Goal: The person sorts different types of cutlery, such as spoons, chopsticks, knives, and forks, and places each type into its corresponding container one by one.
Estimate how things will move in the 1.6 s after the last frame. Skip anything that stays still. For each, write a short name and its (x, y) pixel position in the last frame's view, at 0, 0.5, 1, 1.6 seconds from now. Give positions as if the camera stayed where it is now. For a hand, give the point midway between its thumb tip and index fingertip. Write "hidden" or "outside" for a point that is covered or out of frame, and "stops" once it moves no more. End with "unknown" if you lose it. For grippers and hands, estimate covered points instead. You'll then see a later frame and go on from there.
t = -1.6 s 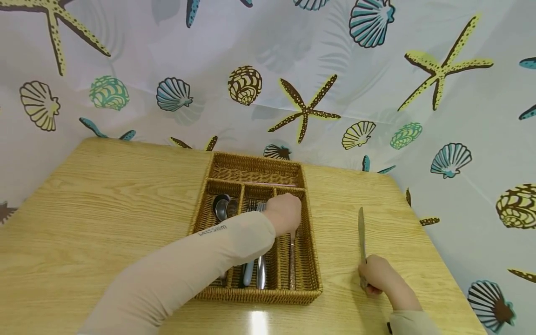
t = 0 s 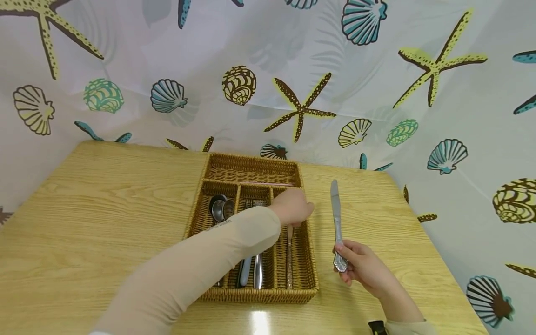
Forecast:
silver table knife with ornate handle: (338, 225) (324, 224) (314, 225) (293, 235)
left hand: (305, 211) (321, 218) (314, 223) (296, 228)
right hand: (331, 246) (318, 247) (311, 243) (324, 238)

